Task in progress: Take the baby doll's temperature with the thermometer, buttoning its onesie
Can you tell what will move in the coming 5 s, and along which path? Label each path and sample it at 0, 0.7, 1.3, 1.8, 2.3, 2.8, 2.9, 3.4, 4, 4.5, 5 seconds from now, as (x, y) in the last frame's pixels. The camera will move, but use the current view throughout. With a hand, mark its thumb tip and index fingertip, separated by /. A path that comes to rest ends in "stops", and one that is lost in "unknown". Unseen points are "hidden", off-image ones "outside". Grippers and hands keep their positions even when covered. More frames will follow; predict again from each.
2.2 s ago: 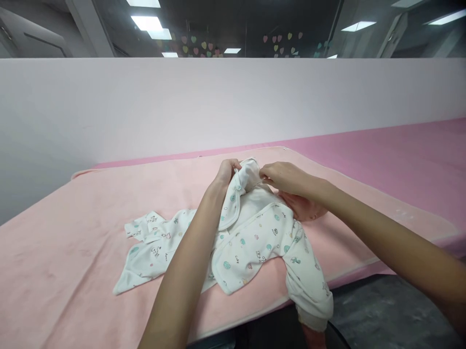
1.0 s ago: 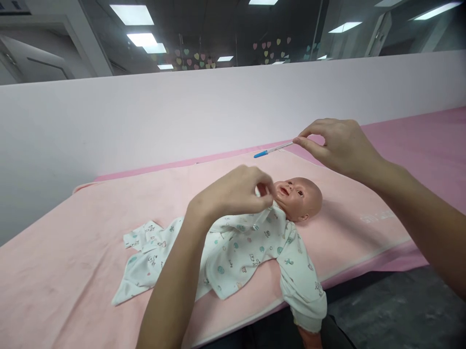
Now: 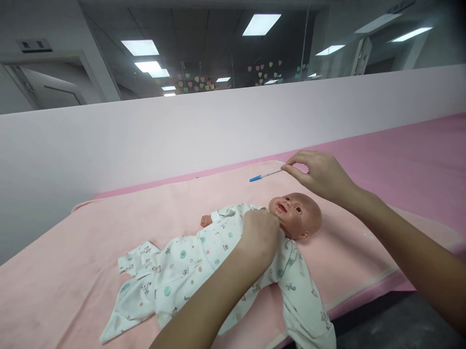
glass thermometer with blue end: (267, 174) (253, 179) (237, 176) (236, 178) (259, 181) (333, 243) (327, 250) (316, 242) stops
white patterned baby onesie: (222, 260) (230, 264) (230, 264) (230, 264) (230, 264) (230, 264) (232, 263) (234, 263) (239, 262) (241, 260) (243, 266)
left hand: (264, 235)/(270, 236) (209, 172)/(219, 163) (175, 158)/(187, 111) (167, 153)/(176, 101) (203, 156)/(209, 172) (259, 200)/(242, 202) (266, 211)/(249, 209) (268, 215)/(260, 218) (272, 215)/(262, 219) (267, 215)/(264, 218) (255, 208)/(250, 206)
right hand: (286, 166)/(286, 173) (287, 171)/(281, 183) (276, 160)/(269, 182) (276, 169)/(272, 183) (305, 183)/(300, 189) (369, 247)/(364, 254) (354, 245)/(356, 253) (323, 214)/(325, 222) (329, 221)/(347, 236) (268, 217)/(262, 216) (270, 230)/(257, 220)

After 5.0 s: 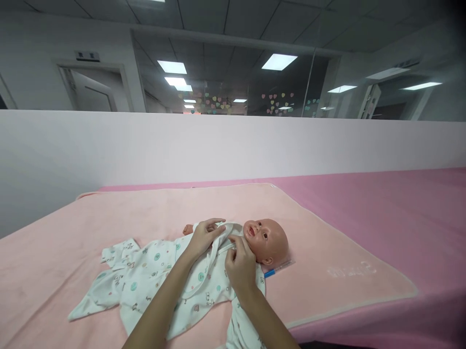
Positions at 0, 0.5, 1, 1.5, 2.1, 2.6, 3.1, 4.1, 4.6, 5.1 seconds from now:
white patterned baby onesie: (193, 271) (196, 273) (193, 272) (192, 276) (192, 275) (193, 276) (189, 281) (189, 286) (189, 288) (191, 284)
left hand: (227, 227)/(226, 224) (230, 239)/(234, 231) (228, 243)/(238, 237) (232, 240)/(237, 236) (237, 246)/(237, 239) (234, 240)/(234, 241) (233, 242)/(236, 239) (227, 254)/(235, 237) (218, 270)/(227, 239) (204, 252)/(216, 244)
right hand: (236, 249)/(227, 238) (241, 246)/(232, 239) (238, 242)/(231, 240) (238, 241)/(231, 238) (237, 243)/(232, 239) (239, 243)/(232, 241) (239, 244)/(233, 243) (232, 248)/(231, 242) (238, 246)/(234, 242) (223, 256)/(214, 251)

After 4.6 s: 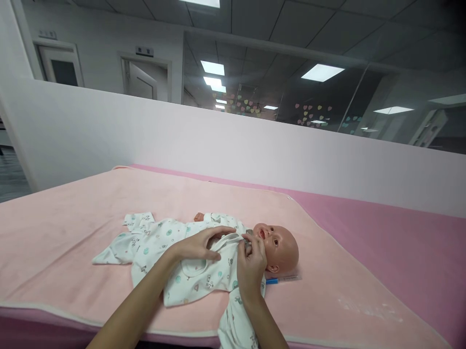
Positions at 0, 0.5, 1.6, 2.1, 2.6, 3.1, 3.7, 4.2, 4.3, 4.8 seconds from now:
left hand: (223, 256)/(237, 231) (213, 238)/(224, 234) (223, 247)/(228, 244) (221, 247)/(225, 245) (223, 245)/(225, 245) (222, 250)/(222, 248) (199, 275)/(200, 276) (181, 268)/(177, 274) (175, 263)/(173, 265) (205, 258)/(211, 251)
right hand: (246, 240)/(242, 236) (230, 246)/(222, 239) (232, 243)/(227, 242) (231, 243)/(226, 243) (232, 242)/(226, 242) (231, 242)/(225, 242) (230, 244)/(224, 243) (233, 243)/(227, 241) (234, 244)/(228, 240) (225, 250)/(218, 245)

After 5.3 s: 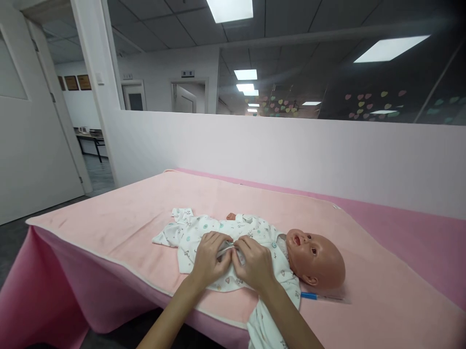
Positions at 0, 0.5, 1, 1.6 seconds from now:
right hand: (237, 248)/(236, 250) (241, 243)/(239, 244) stops

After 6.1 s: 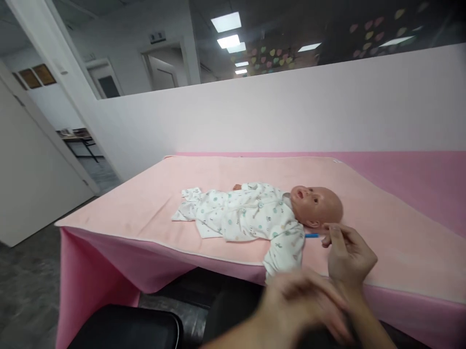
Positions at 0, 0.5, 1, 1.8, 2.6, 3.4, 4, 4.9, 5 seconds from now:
glass thermometer with blue end: (322, 236) (322, 236) (325, 233) (345, 243) (429, 246) (330, 218) (337, 220) (354, 216) (354, 228)
right hand: (329, 225)/(323, 224) (334, 237)/(326, 229) (336, 238)/(333, 226) (366, 238)/(361, 239) (409, 228)/(447, 269) (361, 198)/(391, 229) (370, 193)/(405, 227) (369, 196)/(396, 234) (369, 196)/(394, 235)

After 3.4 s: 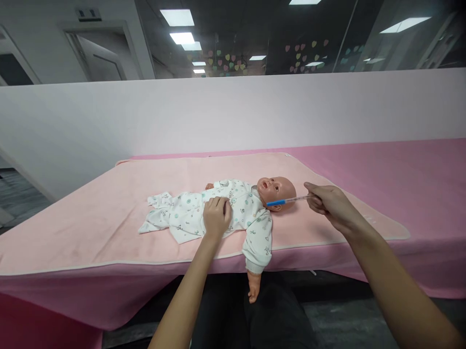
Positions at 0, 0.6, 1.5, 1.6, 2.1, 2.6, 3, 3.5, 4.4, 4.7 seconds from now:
glass thermometer with blue end: (288, 201) (293, 201) (303, 196) (304, 205) (323, 185) (343, 175) (288, 201) (306, 196) (292, 221) (290, 223)
left hand: (228, 203)/(230, 203) (227, 203)/(230, 203) (227, 203)/(229, 203) (227, 203)/(230, 203) (227, 203)/(229, 203) (227, 203)/(230, 203) (227, 203)/(229, 203) (227, 203)/(229, 203) (235, 207)/(238, 204) (236, 209)/(240, 209)
right hand: (306, 183)/(325, 202) (310, 178)/(332, 198) (310, 180)/(328, 205) (310, 180)/(327, 205) (301, 178)/(317, 200) (308, 174)/(322, 200) (311, 173)/(320, 200) (319, 171)/(328, 197) (305, 205)/(307, 217) (299, 198)/(302, 200)

